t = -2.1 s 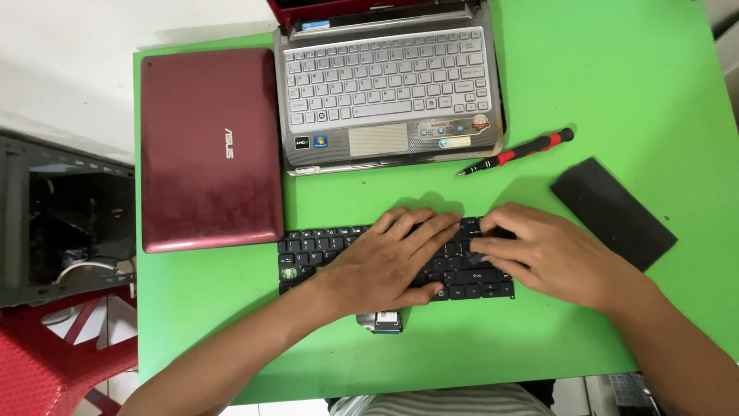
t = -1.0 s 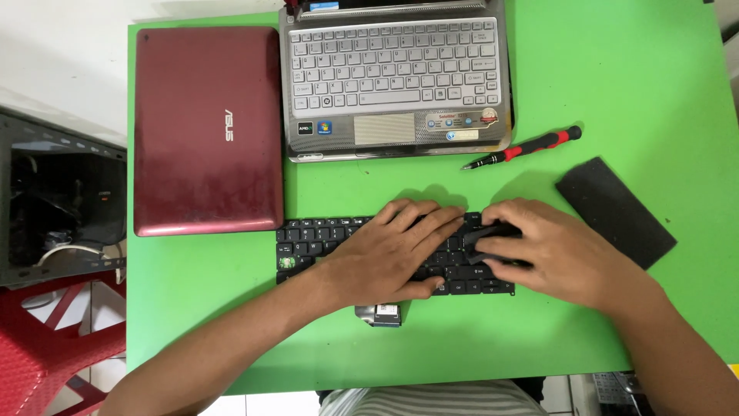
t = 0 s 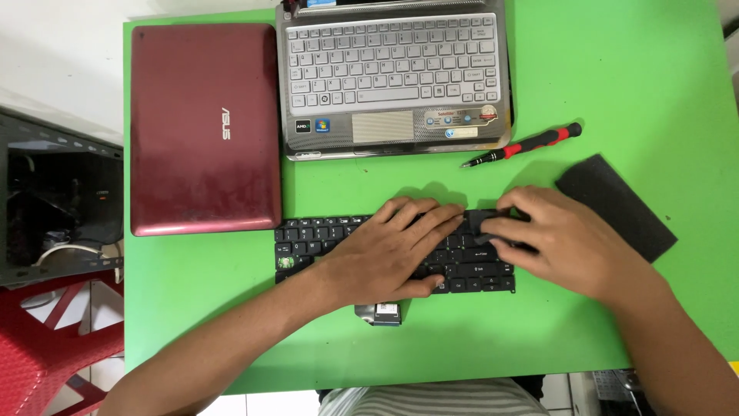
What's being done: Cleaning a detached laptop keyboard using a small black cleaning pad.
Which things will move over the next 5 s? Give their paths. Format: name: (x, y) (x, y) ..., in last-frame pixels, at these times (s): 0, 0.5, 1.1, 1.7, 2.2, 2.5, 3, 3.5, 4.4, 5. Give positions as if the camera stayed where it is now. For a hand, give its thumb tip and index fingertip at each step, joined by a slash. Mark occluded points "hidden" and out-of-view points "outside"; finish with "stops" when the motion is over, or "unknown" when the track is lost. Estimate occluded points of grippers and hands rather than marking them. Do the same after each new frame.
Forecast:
small folded black cleaning pad: (490, 225) (498, 230) (521, 235) (507, 232) (485, 231) (510, 231) (487, 229) (489, 229) (487, 227) (543, 216)
right hand: (491, 245)/(486, 227) (498, 246)/(492, 231) (509, 246)/(499, 228) (500, 245)/(490, 230) (477, 237)/(475, 233) (505, 239)/(499, 231) (478, 236)/(471, 233) (482, 241)/(476, 231) (485, 243)/(478, 232) (523, 212)/(517, 202)

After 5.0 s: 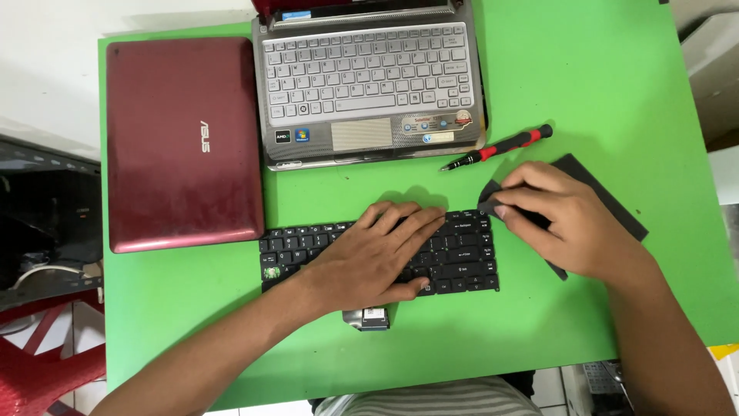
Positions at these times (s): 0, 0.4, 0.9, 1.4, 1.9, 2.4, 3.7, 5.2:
small folded black cleaning pad: (520, 216) (513, 244) (490, 239) (490, 239) (511, 242) (486, 242) (513, 233) (497, 226)
right hand: (500, 212)/(494, 203) (488, 247)/(474, 234) (478, 251)/(468, 238) (481, 253)/(468, 238) (491, 245)/(496, 249) (471, 252)/(460, 244) (491, 235)/(480, 222) (477, 230)/(468, 213)

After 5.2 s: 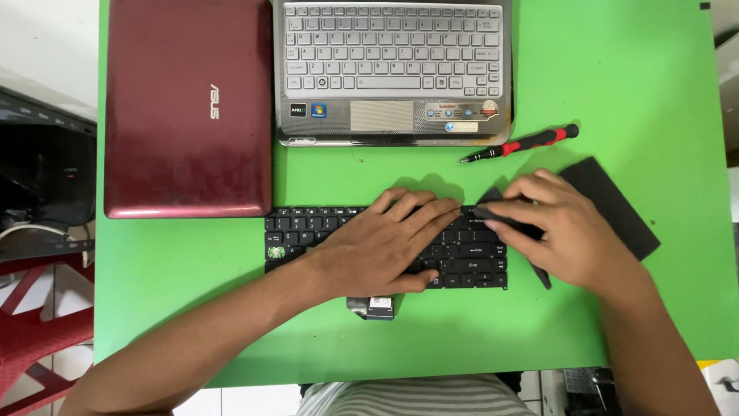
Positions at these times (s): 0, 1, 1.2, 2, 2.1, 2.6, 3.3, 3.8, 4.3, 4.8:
small folded black cleaning pad: (513, 224) (493, 211) (495, 211) (497, 223) (498, 225) (496, 244) (485, 216) (484, 208) (488, 219) (479, 219)
right hand: (492, 227)/(484, 208) (494, 227)/(468, 208) (495, 231)/(468, 209) (486, 222)/(478, 210) (485, 225)/(478, 213) (479, 248)/(472, 234) (475, 236)/(471, 216) (480, 221)/(471, 215) (477, 232)/(468, 215) (474, 234)/(465, 224)

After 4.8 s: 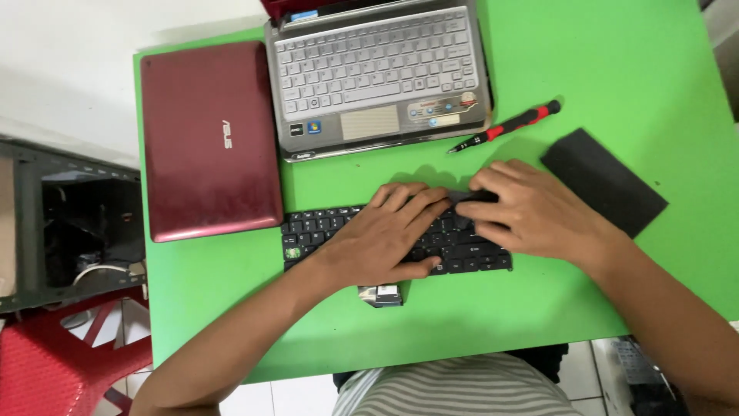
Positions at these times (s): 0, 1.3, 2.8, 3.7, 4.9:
small folded black cleaning pad: (473, 203) (509, 223) (475, 222) (475, 216) (484, 233)
left hand: (443, 262)/(450, 203) (414, 259)/(421, 208) (416, 258)/(421, 206) (419, 260)/(422, 203) (417, 254)/(420, 198)
right hand: (470, 218)/(461, 209) (491, 230)/(473, 218) (465, 237)/(462, 231) (468, 226)/(463, 222) (473, 245)/(453, 225)

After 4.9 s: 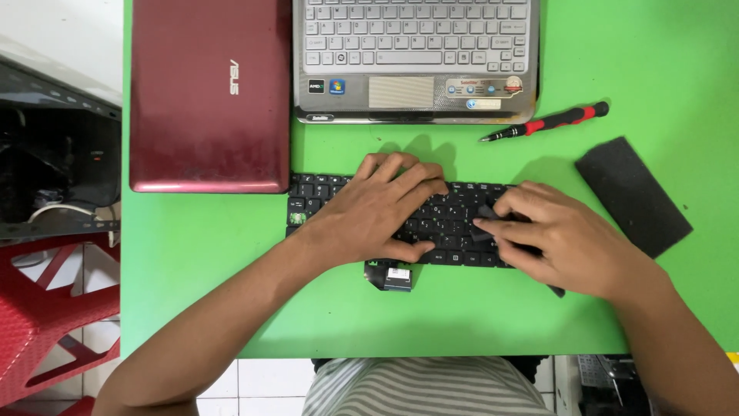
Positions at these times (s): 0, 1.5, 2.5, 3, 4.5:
small folded black cleaning pad: (508, 232) (495, 234) (499, 247) (502, 247) (547, 201)
left hand: (432, 247)/(443, 188) (434, 247)/(445, 185) (445, 252)/(457, 201) stops
right hand: (493, 244)/(475, 220) (479, 255)/(463, 231) (487, 255)/(473, 237) (489, 255)/(479, 237) (526, 198)/(522, 179)

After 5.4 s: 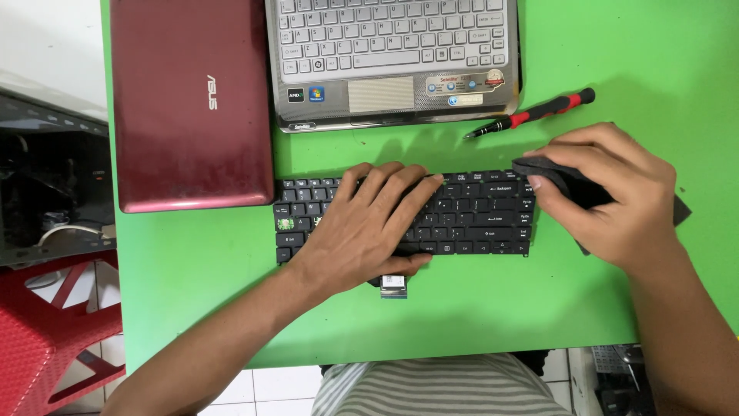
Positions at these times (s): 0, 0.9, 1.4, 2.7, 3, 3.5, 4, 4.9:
small folded black cleaning pad: (563, 186) (545, 185) (529, 193) (502, 187) (502, 179) (498, 185) (496, 187) (487, 199)
left hand: (429, 257)/(437, 178) (432, 259)/(435, 178) (438, 258)/(437, 178) (442, 268)/(439, 191) stops
right hand: (532, 170)/(538, 153) (519, 175)/(517, 160) (506, 198)/(505, 172) (485, 202)/(488, 181) (494, 202)/(485, 185) (502, 208)/(487, 196) (502, 204)/(490, 188) (490, 221)/(474, 202)

